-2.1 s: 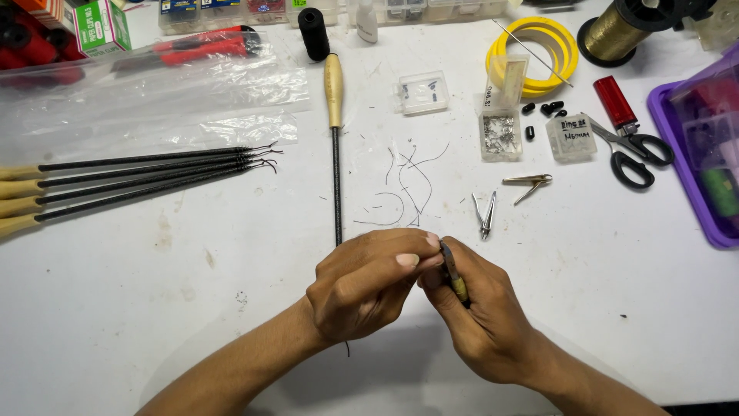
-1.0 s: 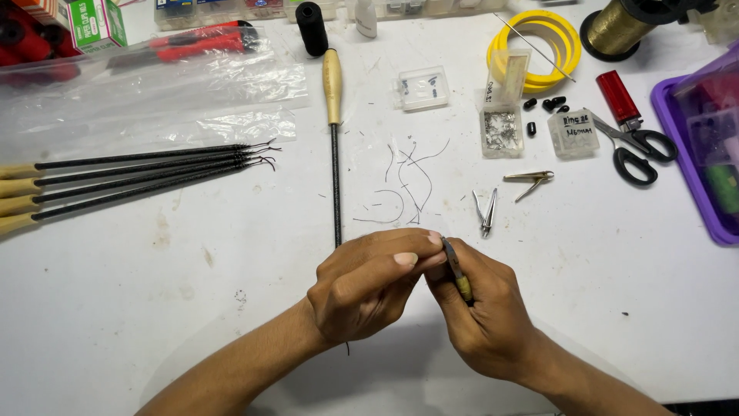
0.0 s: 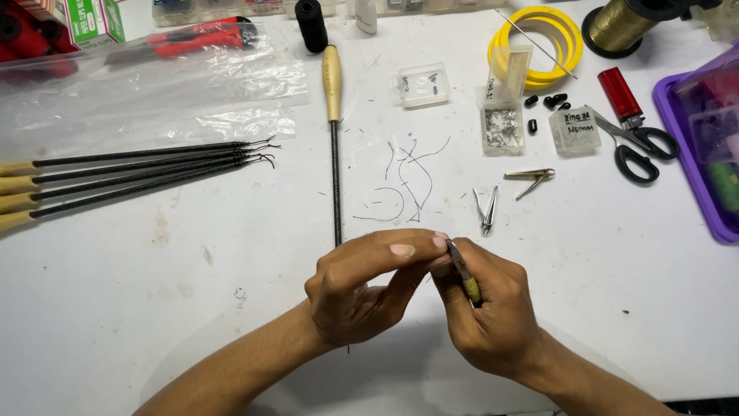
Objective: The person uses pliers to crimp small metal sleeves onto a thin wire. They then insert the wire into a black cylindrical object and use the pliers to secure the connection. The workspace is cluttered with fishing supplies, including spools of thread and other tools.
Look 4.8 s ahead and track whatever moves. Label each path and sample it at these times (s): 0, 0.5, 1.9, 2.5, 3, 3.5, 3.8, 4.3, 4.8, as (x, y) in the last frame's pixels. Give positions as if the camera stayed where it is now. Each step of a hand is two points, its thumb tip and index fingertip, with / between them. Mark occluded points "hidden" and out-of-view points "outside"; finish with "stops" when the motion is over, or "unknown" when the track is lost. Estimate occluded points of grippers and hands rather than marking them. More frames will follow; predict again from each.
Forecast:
pliers with black and yellow handles: (470, 284) (470, 284) (510, 195) (524, 143) (524, 143) (543, 148) (546, 149) (565, 144) (580, 140)
left hand: (437, 257)/(400, 256) (439, 258)/(400, 255) (511, 146)/(507, 130) (526, 112)/(518, 102) (501, 101)/(499, 96) (394, 131)/(406, 117) (396, 128)/(406, 119) (401, 130)/(412, 117) (413, 123)/(420, 110)
right hand: (439, 262)/(447, 287) (441, 264)/(438, 274) (473, 184)/(488, 210) (498, 137)/(514, 160) (495, 142)/(525, 171) (503, 138)/(517, 165) (505, 138)/(516, 167) (525, 130)/(533, 158) (543, 123)/(551, 156)

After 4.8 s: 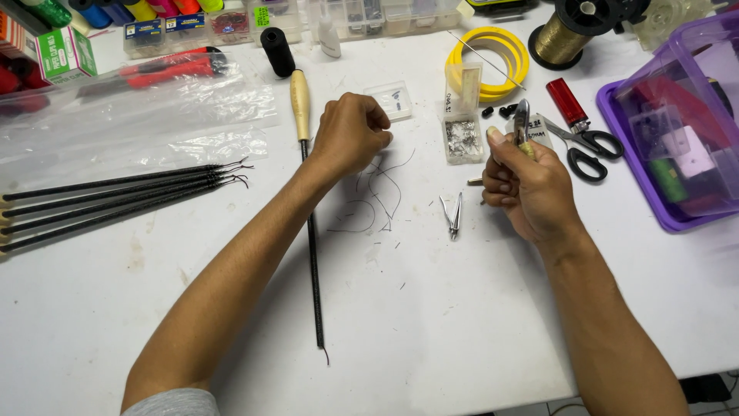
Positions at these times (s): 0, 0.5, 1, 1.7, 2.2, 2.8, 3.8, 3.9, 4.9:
pliers with black and yellow handles: (525, 144) (545, 140) (546, 139) (546, 140) (541, 140) (540, 141) (515, 142) stops
left hand: (378, 137)/(384, 125) (450, 130)/(469, 112) (447, 130)/(470, 108) (450, 128)/(474, 111) (457, 131)/(471, 110) (467, 128)/(470, 104) (482, 128)/(481, 106) stops
right hand: (491, 131)/(502, 161) (510, 121)/(521, 156) (510, 120)/(519, 156) (512, 118)/(520, 155) (508, 120)/(514, 153) (507, 121)/(506, 150) (485, 135)/(476, 144) (484, 130)/(476, 141) (488, 128)/(479, 139)

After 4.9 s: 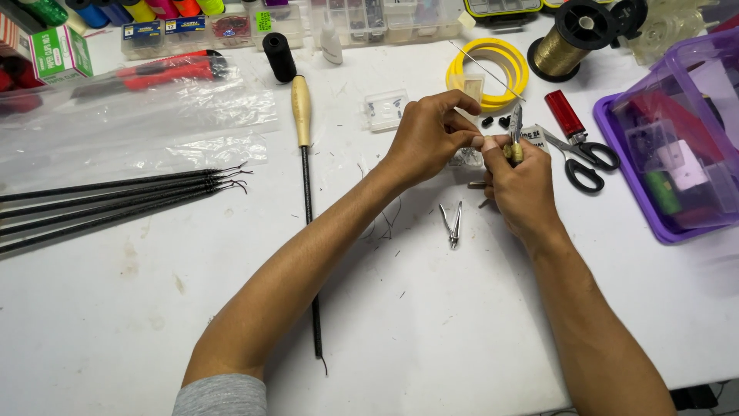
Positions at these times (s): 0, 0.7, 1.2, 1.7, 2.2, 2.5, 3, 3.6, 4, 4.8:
pliers with black and yellow handles: (515, 150) (516, 150) (470, 195) (377, 350) (378, 360) stops
left hand: (480, 141)/(482, 115) (470, 140)/(473, 111) (413, 235)/(415, 236) (321, 338)/(274, 356) (333, 360)/(252, 390) (327, 351)/(260, 379) (329, 348)/(266, 371) (331, 345)/(266, 372) (328, 351)/(265, 370) (333, 346)/(266, 362)
right hand: (488, 139)/(479, 150) (489, 141)/(476, 150) (439, 191)/(431, 199) (344, 343)/(328, 345) (345, 352)/(345, 368) (346, 348)/(360, 374) (342, 354)/(346, 368) (349, 349)/(360, 372) (345, 353)/(344, 362) (345, 351)/(339, 357)

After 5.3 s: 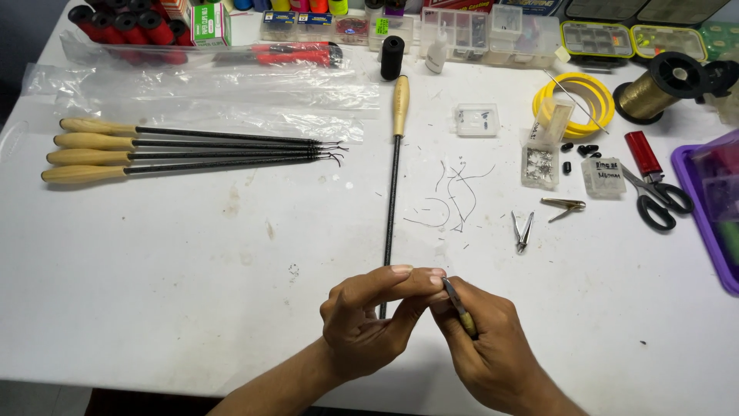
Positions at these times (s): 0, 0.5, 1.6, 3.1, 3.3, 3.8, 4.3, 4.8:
pliers with black and yellow handles: (465, 318) (468, 314) (556, 202) (569, 176) (572, 174) (585, 173) (592, 175) (600, 180)
left hand: (435, 293)/(402, 276) (440, 290)/(403, 265) (555, 165)/(552, 151) (559, 161)/(554, 150) (564, 160)/(560, 148) (531, 154)/(533, 144) (444, 150)/(454, 144) (446, 150)/(458, 144)
right hand: (434, 302)/(430, 316) (436, 301)/(434, 313) (511, 189)/(529, 213) (542, 173)/(556, 192) (544, 172)/(558, 192) (559, 169)/(570, 194) stops

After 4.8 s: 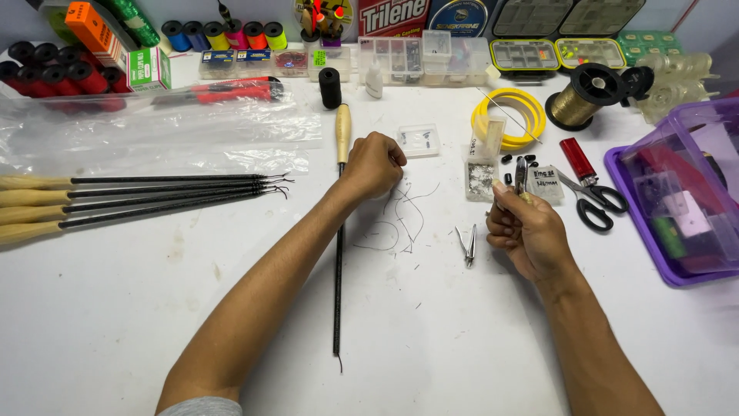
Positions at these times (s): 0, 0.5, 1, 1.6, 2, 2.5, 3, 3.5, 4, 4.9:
pliers with black and yellow handles: (524, 193) (536, 200) (554, 228) (555, 264) (561, 281) stops
black rod with wooden handle: (341, 228) (341, 228) (341, 228) (341, 228) (341, 228) (342, 223) (352, 213) (371, 228) (367, 234) (376, 242)
silver nail clipper: (466, 247) (466, 247) (466, 247) (466, 247) (466, 247) (463, 239) (465, 239) (449, 254) (397, 260) (409, 308)
left hand: (392, 171)/(403, 164) (387, 155)/(387, 152) (272, 245)/(274, 248) (288, 321)/(295, 302) (317, 311)/(341, 316) (330, 307)/(342, 311) (355, 270)/(376, 269) (395, 302)/(403, 293) (391, 308)/(401, 311) (390, 352)/(403, 355)
right hand: (495, 184)/(505, 208) (530, 181)/(513, 186) (534, 224)/(548, 221) (545, 250)/(552, 234) (462, 248)/(476, 236) (461, 243)/(474, 245) (466, 242)/(474, 246) (438, 241)/(449, 254) (412, 255)/(396, 231) (413, 289)/(396, 272)

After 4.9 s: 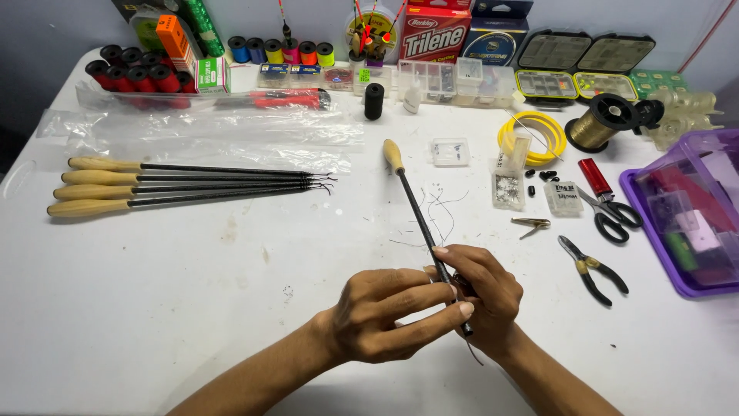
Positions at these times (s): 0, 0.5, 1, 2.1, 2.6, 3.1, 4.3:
black rod with wooden handle: (424, 228) (426, 227) (428, 221) (431, 215) (432, 207) (435, 206) (425, 172)
silver nail clipper: (458, 281) (464, 278) (464, 272) (474, 264) hidden hidden hidden
left hand: (451, 307)/(464, 309) (459, 317)/(477, 318) (455, 302)/(477, 297) (465, 288)/(479, 280) (471, 272)/(480, 265) (475, 262)/(481, 258) (473, 215)/(482, 205)
right hand: (457, 269)/(443, 253) (455, 268)/(444, 250) (453, 261)/(447, 241) (460, 250)/(453, 233) (460, 251)/(457, 231) (466, 251)/(459, 230) (406, 189)/(415, 137)

